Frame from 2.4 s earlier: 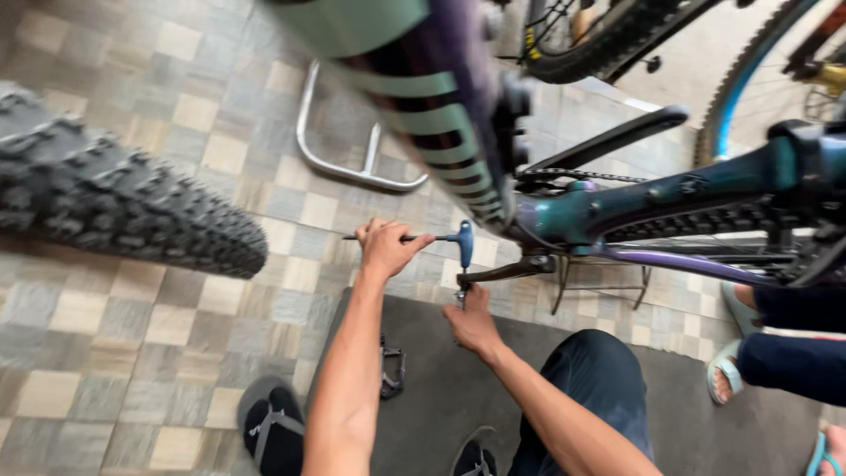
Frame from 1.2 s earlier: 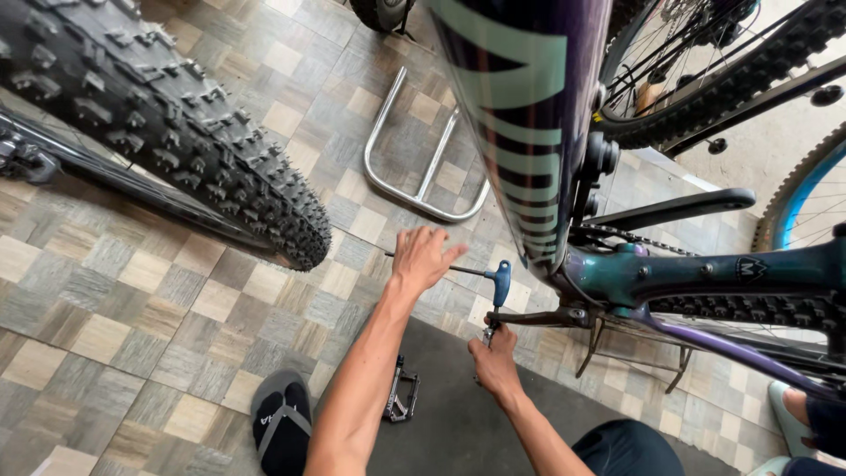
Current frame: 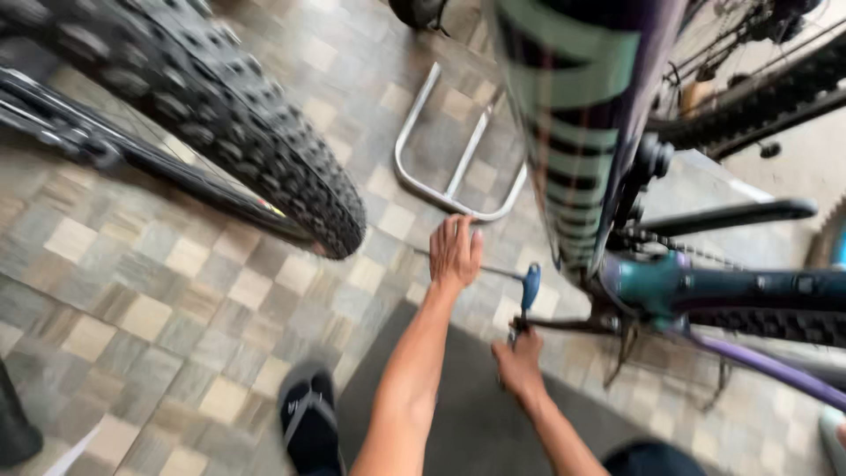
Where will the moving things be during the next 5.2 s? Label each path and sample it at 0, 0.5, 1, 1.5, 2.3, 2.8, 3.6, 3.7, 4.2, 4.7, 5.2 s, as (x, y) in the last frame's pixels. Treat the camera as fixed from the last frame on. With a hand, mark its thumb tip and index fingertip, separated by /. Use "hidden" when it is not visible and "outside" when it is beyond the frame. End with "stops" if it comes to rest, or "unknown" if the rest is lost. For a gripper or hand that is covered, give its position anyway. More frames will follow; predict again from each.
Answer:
blue T-handle hex wrench: (506, 274) (473, 254) (468, 253) (478, 253) (479, 252) (484, 238) (427, 222) (423, 226) (451, 291) (519, 348) (501, 362)
silver platform pedal: (510, 344) (470, 337) (468, 337) (471, 338) (472, 340) (472, 341) (549, 395) (664, 431) (776, 452) stops
black bicycle crankset: (566, 325) (544, 312) (541, 310) (544, 308) (547, 310) (546, 309) (595, 324) (631, 330) (678, 348) stops
left hand: (479, 234)/(471, 217) (510, 180)/(502, 173) (484, 182)/(470, 178) (472, 258)/(462, 253) (469, 253)/(460, 250) (466, 241)/(467, 234) (423, 237)/(420, 235) (420, 241)/(418, 241) (448, 301)/(454, 286) (486, 298)/(490, 287) (422, 395)/(380, 395)
right hand: (498, 345)/(511, 330) (457, 335)/(467, 308) (458, 345)/(468, 318) (457, 328)/(471, 304) (459, 327)/(475, 305) (459, 329)/(475, 305) (581, 406)/(522, 327) (723, 437)/(622, 349) (757, 432)/(692, 408) (509, 381)/(498, 367) (501, 389)/(491, 382)

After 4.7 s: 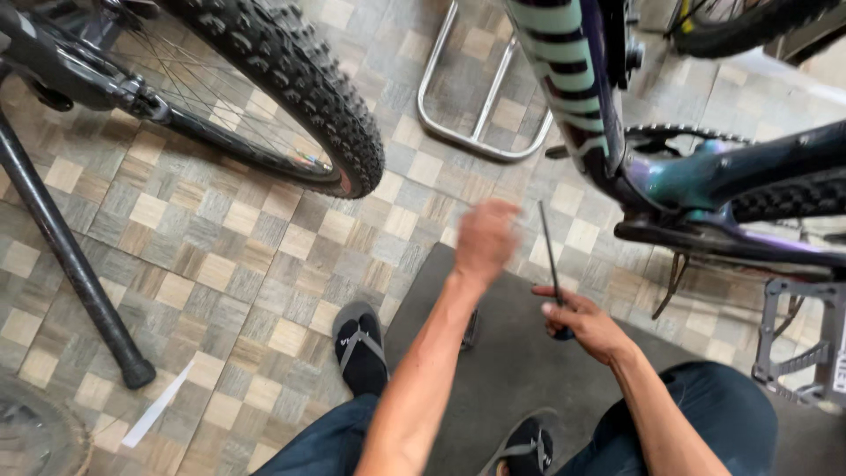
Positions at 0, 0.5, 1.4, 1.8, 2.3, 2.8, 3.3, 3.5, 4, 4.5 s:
blue T-handle hex wrench: (554, 278) (537, 295) (584, 318) (571, 298) (558, 271) (553, 250) (551, 235) (543, 236) stops
silver platform pedal: (471, 328) (454, 322) (497, 116) (530, 87) (561, 111) stops
left hand: (516, 228)/(519, 218) (464, 334)/(424, 336) (485, 115)/(480, 106) (529, 86)/(527, 87) (559, 111)/(552, 94) (567, 113)/(565, 98) stops
right hand: (544, 308)/(534, 298) (538, 320)/(528, 315) (587, 333)/(581, 326) (575, 309)/(567, 306) (559, 271)/(551, 270) (555, 253)/(546, 253) (553, 235)/(544, 234) (546, 233)/(536, 230) (540, 229)/(543, 236) (536, 225)/(530, 228)

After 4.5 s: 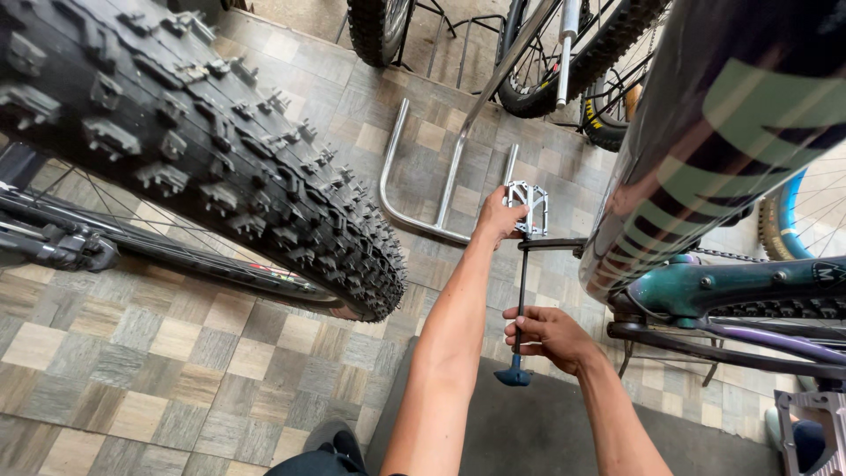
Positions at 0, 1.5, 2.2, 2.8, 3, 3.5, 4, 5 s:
silver platform pedal: (526, 208) (538, 224) stops
left hand: (527, 208)/(522, 193) (536, 283)/(536, 289) (538, 292)/(529, 300) (541, 290)/(535, 289) (543, 292)/(529, 299) (538, 290)/(538, 297) stops
right hand: (519, 316)/(510, 317) (532, 332)/(516, 332) (536, 331)/(523, 333) (524, 334)/(533, 339) stops

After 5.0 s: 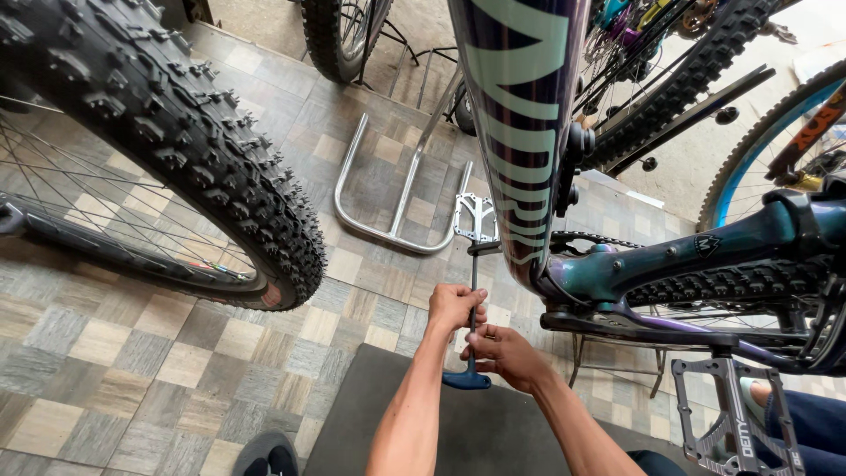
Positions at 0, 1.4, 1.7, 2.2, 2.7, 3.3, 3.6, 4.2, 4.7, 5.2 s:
blue T-handle hex wrench: (472, 325) (471, 328) (472, 326) (473, 329) (478, 332) (480, 331) (479, 332) (475, 335) (448, 310) (444, 283)
left hand: (484, 291)/(480, 302) (470, 282)/(479, 289) (472, 279)/(483, 287) (480, 290)/(487, 289) (478, 293)/(484, 297) (485, 293)/(487, 297) (484, 294)/(488, 297) (483, 304)/(483, 307) (374, 301)/(377, 298) (377, 267)/(378, 252)
right hand: (472, 336)/(472, 342) (456, 380)/(475, 374) (488, 380)/(460, 383) (481, 387)/(477, 381) (478, 388)/(480, 371) (488, 384)/(477, 380) (495, 364)/(454, 373) (481, 367)/(463, 378) (487, 300)/(481, 296) (480, 274)/(467, 276)

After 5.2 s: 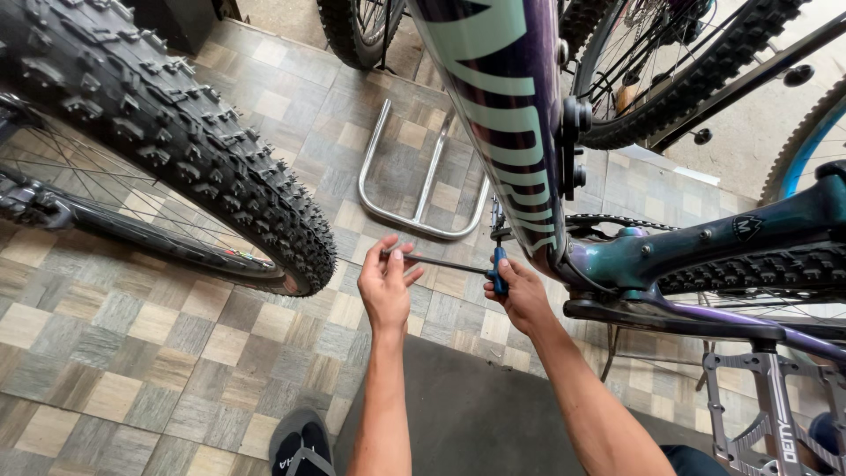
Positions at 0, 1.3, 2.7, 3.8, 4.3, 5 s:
left hand: (396, 253)/(397, 238) (372, 248)/(376, 244) (427, 243)/(403, 261) (408, 245)/(398, 258) (408, 239)/(399, 256) (414, 236)/(402, 259)
right hand: (503, 260)/(492, 261) (498, 254)/(487, 256) (495, 250)/(487, 254) (489, 250)/(484, 256) stops

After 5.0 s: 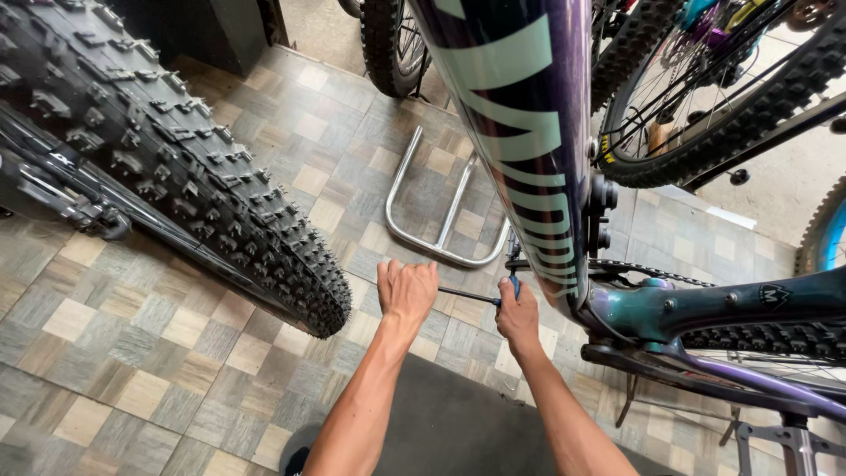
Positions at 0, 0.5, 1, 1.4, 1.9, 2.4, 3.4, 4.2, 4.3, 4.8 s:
left hand: (435, 265)/(421, 286) (434, 266)/(420, 287) (436, 269)/(421, 291) (483, 301)/(455, 283) (512, 307)/(485, 301) (504, 305)/(487, 300) (464, 224)/(460, 218) (489, 299)/(479, 290) (482, 302)/(482, 296) (481, 301)/(479, 303)
right hand: (506, 279)/(504, 295) (504, 280)/(502, 293) (521, 262)/(514, 274) (515, 260)/(515, 273) (521, 259)/(526, 252) (512, 261)/(509, 280) (513, 259)/(524, 264) (501, 274)/(503, 282) (502, 279)/(501, 292) (500, 282)/(502, 296)

